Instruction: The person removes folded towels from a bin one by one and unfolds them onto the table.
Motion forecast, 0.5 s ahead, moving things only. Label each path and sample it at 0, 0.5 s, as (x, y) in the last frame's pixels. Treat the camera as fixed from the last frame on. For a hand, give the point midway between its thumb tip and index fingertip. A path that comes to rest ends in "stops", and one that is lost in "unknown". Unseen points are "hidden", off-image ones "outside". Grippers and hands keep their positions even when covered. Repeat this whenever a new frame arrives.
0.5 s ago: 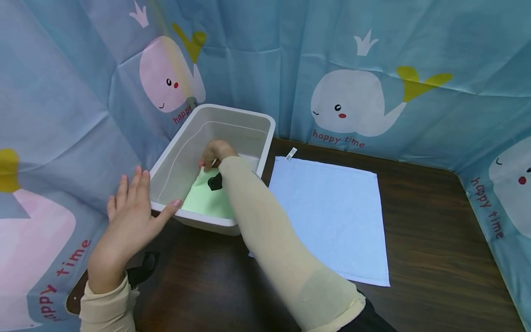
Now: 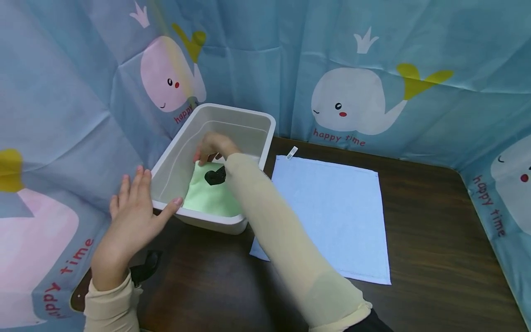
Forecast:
light green towel: (210, 193) (211, 181)
right hand: (190, 164) (180, 150)

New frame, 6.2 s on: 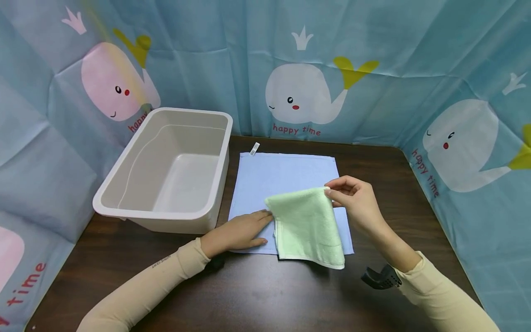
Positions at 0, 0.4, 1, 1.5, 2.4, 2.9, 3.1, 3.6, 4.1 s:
light green towel: (307, 226) (316, 225) (317, 225) (317, 224) (317, 223) (317, 223) (317, 223) (316, 224) (322, 222)
left hand: (264, 231) (265, 231) (271, 243) (271, 252) (273, 274) (280, 276) stops
right hand: (321, 190) (339, 191) (337, 199) (306, 220) (281, 243) (287, 235) (288, 233) (307, 224) (358, 219)

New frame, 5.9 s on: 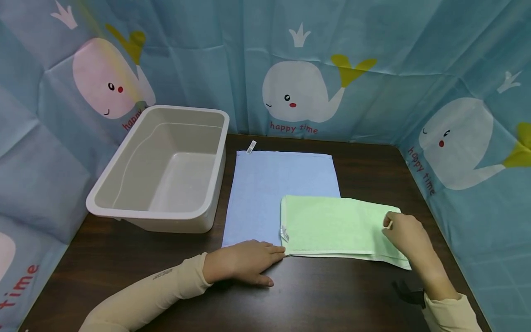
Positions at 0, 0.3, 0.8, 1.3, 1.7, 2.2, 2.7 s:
light green towel: (343, 228) (343, 228) (344, 228) (343, 229) (338, 224) (338, 212) (338, 204)
right hand: (382, 233) (309, 243) (285, 251) (297, 218) (310, 181) (304, 154) (292, 144)

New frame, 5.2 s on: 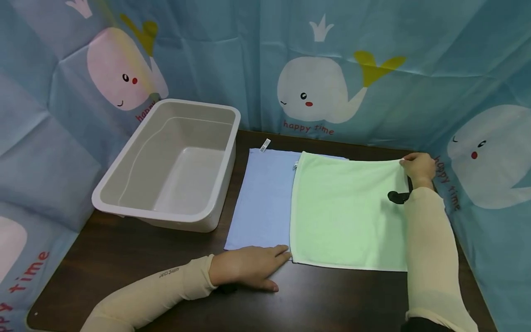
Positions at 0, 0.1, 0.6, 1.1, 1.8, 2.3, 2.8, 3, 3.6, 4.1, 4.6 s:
light green towel: (352, 210) (351, 210) (352, 212) (353, 212) (354, 214) (356, 216) (359, 219) (359, 219) (354, 215) (355, 215) (358, 212)
right hand: (401, 159) (401, 160) (399, 175) (406, 204) (429, 266) unknown

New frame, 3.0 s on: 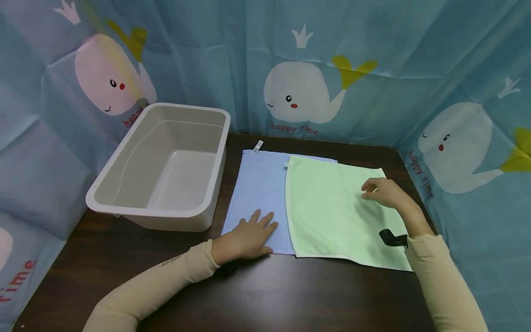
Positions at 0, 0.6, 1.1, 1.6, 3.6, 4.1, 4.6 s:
left hand: (270, 240) (260, 235) (261, 236) (262, 236) (285, 268) stops
right hand: (361, 195) (348, 169) (360, 163) (362, 161) (399, 226) unknown

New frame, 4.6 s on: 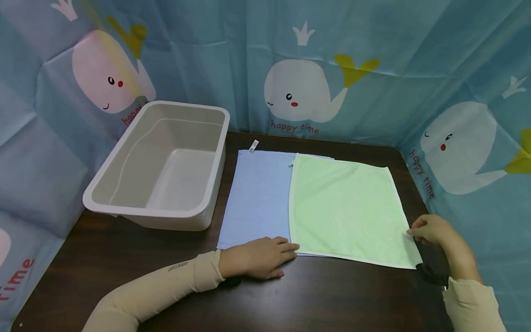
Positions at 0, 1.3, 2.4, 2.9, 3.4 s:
left hand: (285, 267) (286, 248) (289, 254) (296, 259) unknown

